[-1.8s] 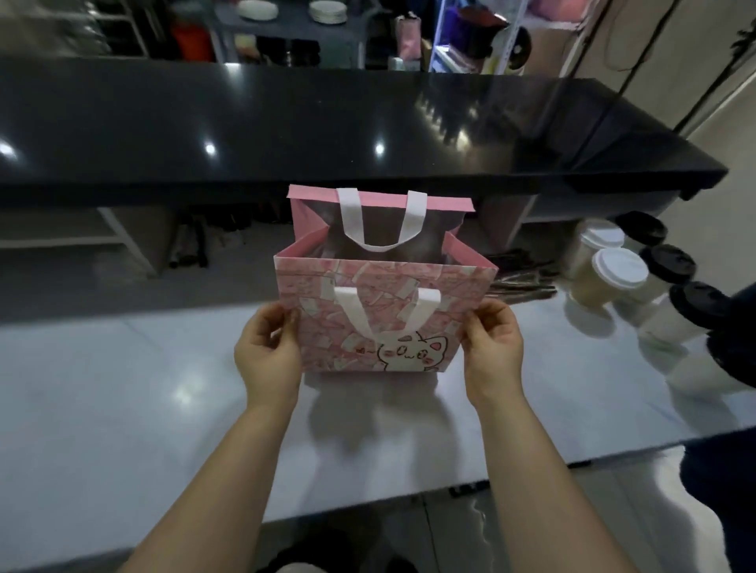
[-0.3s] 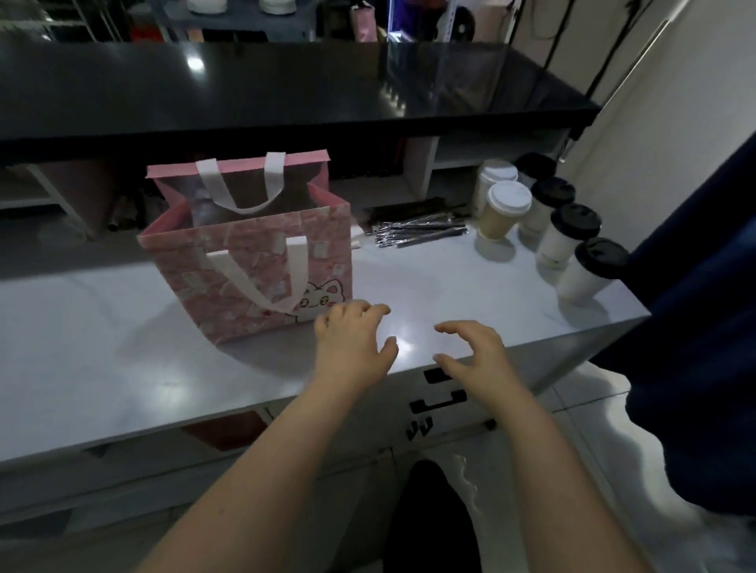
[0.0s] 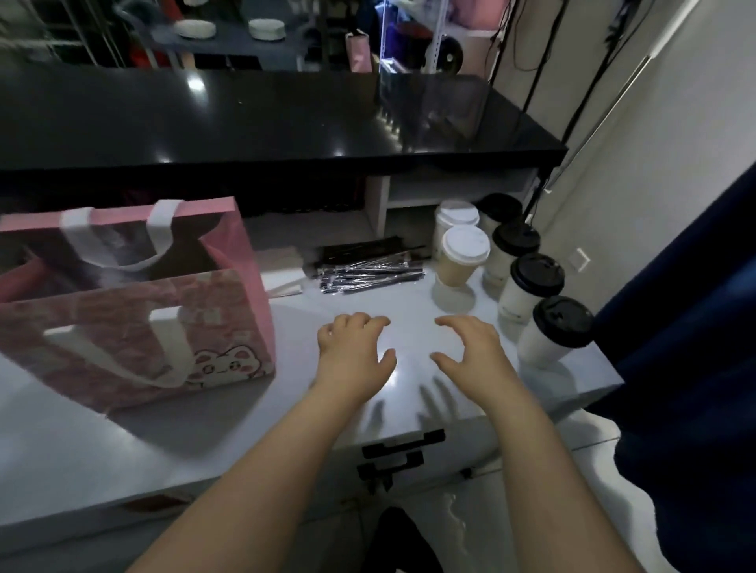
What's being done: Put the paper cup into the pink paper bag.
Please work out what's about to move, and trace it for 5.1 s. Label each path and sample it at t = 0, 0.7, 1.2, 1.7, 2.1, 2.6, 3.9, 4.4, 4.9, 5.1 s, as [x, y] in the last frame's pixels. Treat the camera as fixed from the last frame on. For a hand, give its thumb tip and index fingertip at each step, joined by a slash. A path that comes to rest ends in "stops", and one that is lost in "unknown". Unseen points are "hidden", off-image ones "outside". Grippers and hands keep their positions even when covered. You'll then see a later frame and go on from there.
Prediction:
pink paper bag with cat print: [136, 307] [136, 307] [136, 307] [136, 307] [148, 319] [159, 323] [187, 315] stops
brown paper cup with white lid: [461, 255] [449, 250] [385, 178] [102, 153] [34, 214] [153, 305] hidden [110, 320] stops
left hand: [392, 343]/[386, 313] [423, 246]/[415, 224] [331, 181]/[324, 152] [85, 252]/[86, 233] [76, 309]/[72, 208] [49, 390]/[42, 229] [31, 246]/[56, 232] [319, 248]/[324, 227] [409, 269]/[411, 253] [414, 261]/[415, 246]
right hand: [433, 352]/[435, 319] [451, 266]/[452, 228] [370, 200]/[380, 139] [72, 155]/[99, 71] outside/[30, 136] [145, 323]/[146, 272] [86, 277]/[70, 237] [346, 256]/[341, 228] [446, 283]/[446, 259] [447, 274]/[447, 248]

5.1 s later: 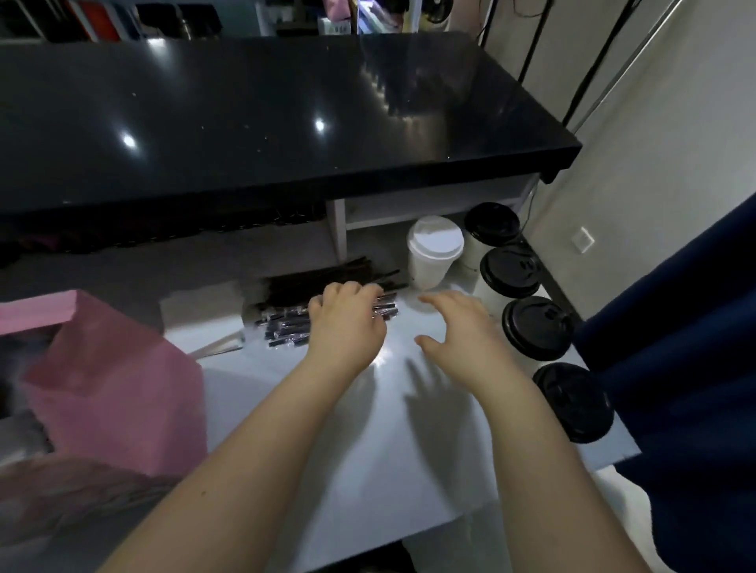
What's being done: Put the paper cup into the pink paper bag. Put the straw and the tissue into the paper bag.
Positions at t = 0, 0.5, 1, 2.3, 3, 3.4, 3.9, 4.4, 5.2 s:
pink paper bag with cat print: [94, 419] [94, 419] [94, 419] [55, 431] [49, 442] [21, 460] outside stops
white paper cup with white lid: [433, 250] [422, 242] [398, 261] outside [102, 432] [95, 437] hidden hidden hidden
left hand: [376, 313]/[379, 288] [361, 276]/[360, 254] [340, 275]/[336, 236] outside outside outside outside [149, 467]/[172, 397] [333, 384]/[338, 364]
right hand: [417, 335]/[419, 295] [409, 258]/[432, 212] [387, 293]/[397, 221] outside [68, 479]/[59, 374] [36, 512]/[67, 390] outside [253, 471]/[245, 430] [385, 385]/[383, 363]

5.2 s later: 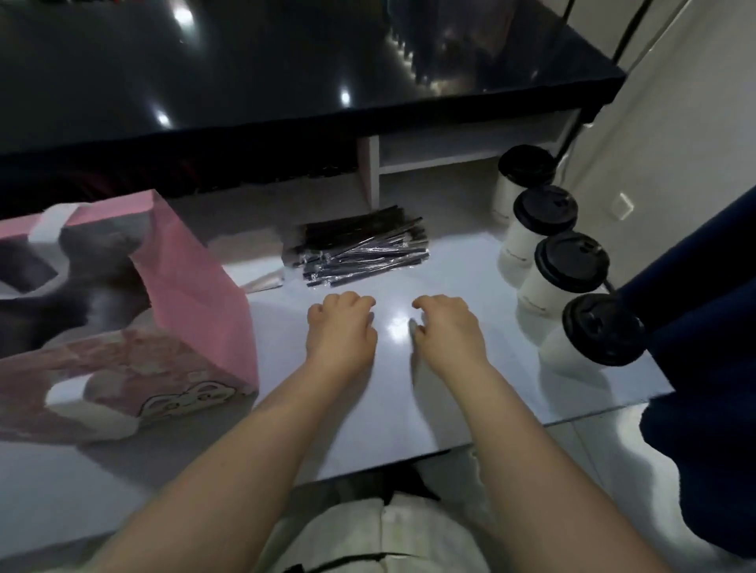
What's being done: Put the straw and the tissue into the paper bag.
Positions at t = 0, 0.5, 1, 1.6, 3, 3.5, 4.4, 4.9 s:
small bunch of wrapped black straws: hidden hidden [351, 243] [349, 203] [187, 102] outside hidden hidden
left hand: [368, 315]/[372, 300] [311, 297]/[306, 272] [310, 282]/[305, 256] [310, 261]/[305, 230] [125, 178]/[122, 136] outside outside outside
right hand: [417, 318]/[415, 300] [382, 253]/[360, 233] [371, 233]/[364, 230] [390, 212]/[376, 215] [212, 134]/[204, 148] outside [14, 297]/outside [20, 166]/outside

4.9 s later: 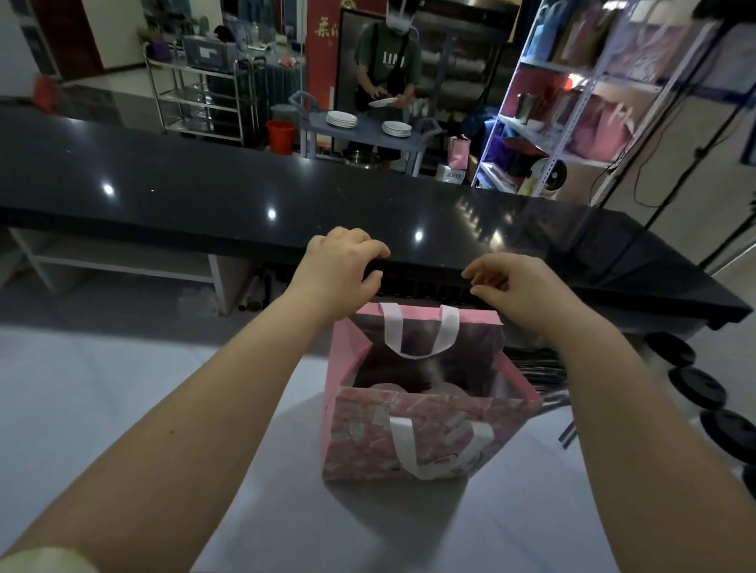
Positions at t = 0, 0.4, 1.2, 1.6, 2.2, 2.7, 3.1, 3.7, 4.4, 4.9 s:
pink paper bag with cat print: [419, 396] [419, 396] [419, 396] [419, 396] [419, 396] [419, 396] [419, 396] [419, 396] [438, 413] [439, 410]
white tissue: hidden hidden [431, 348] [436, 367] [439, 366] [447, 332] [466, 304] [509, 304] [507, 368] [472, 383]
left hand: [379, 267]/[386, 245] [374, 274]/[381, 261] [383, 340]/[384, 334] [411, 361]/[415, 341] [410, 354]/[410, 332] [386, 332]/[387, 308] [370, 286]/[376, 269] [430, 321]/[436, 288] [436, 399]/[429, 318] [441, 409]/[426, 310]
right hand: [473, 290]/[463, 279] [489, 295]/[477, 283] [448, 352]/[441, 341] [428, 355]/[427, 340] [439, 352]/[438, 349] [457, 328]/[444, 323] [474, 293]/[462, 290] [527, 276]/[513, 270] [515, 314]/[501, 309] [473, 352]/[454, 339]

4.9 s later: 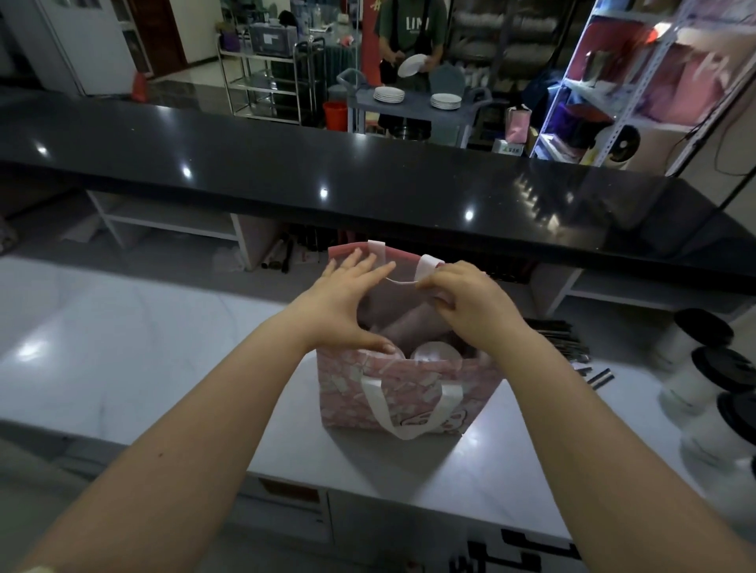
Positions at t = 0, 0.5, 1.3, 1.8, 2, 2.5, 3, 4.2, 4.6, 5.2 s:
pink paper bag with cat print: [408, 354] [408, 355] [394, 362] [392, 361] [395, 358] [382, 360] [386, 360] [395, 358] [390, 357] [380, 375]
left hand: [393, 345]/[392, 257] [351, 344]/[335, 303] [324, 340]/[329, 332] [337, 329]/[335, 322] [343, 327]/[343, 308] [326, 312]/[310, 302] [348, 305]/[349, 285] [355, 316]/[351, 298] [339, 319]/[334, 297] [310, 335]/[308, 317]
right hand: [434, 298]/[417, 285] [499, 347]/[489, 322] [468, 337]/[464, 336] [461, 328]/[472, 335] [463, 321]/[470, 327] [447, 310]/[460, 288] [441, 307]/[404, 278] [492, 324]/[475, 297] [447, 322]/[447, 309] [439, 327]/[466, 307]

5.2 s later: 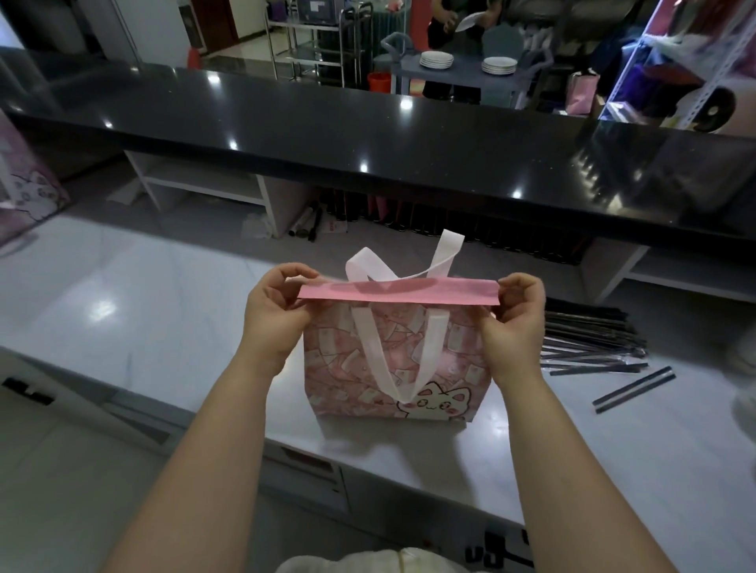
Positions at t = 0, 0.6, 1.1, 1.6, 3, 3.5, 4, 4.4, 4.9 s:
pink paper bag with cat print: [398, 351] [400, 353] [402, 354] [402, 356] [394, 309] [367, 294] [369, 302] [372, 299] [374, 298]
left hand: [322, 300]/[319, 280] [347, 295]/[354, 281] [365, 278]/[373, 281] [389, 294]/[399, 292] [319, 234]/[322, 211] [379, 364]/[364, 319] [329, 359]/[339, 335] [337, 342]/[347, 322] [354, 354]/[341, 338]
right hand: [466, 301]/[498, 280] [458, 303]/[457, 280] [461, 280]/[440, 283] [435, 300]/[423, 302] [486, 271]/[471, 261] [415, 343]/[416, 303] [392, 349]/[406, 341] [391, 322]/[408, 319] [390, 358]/[404, 347]

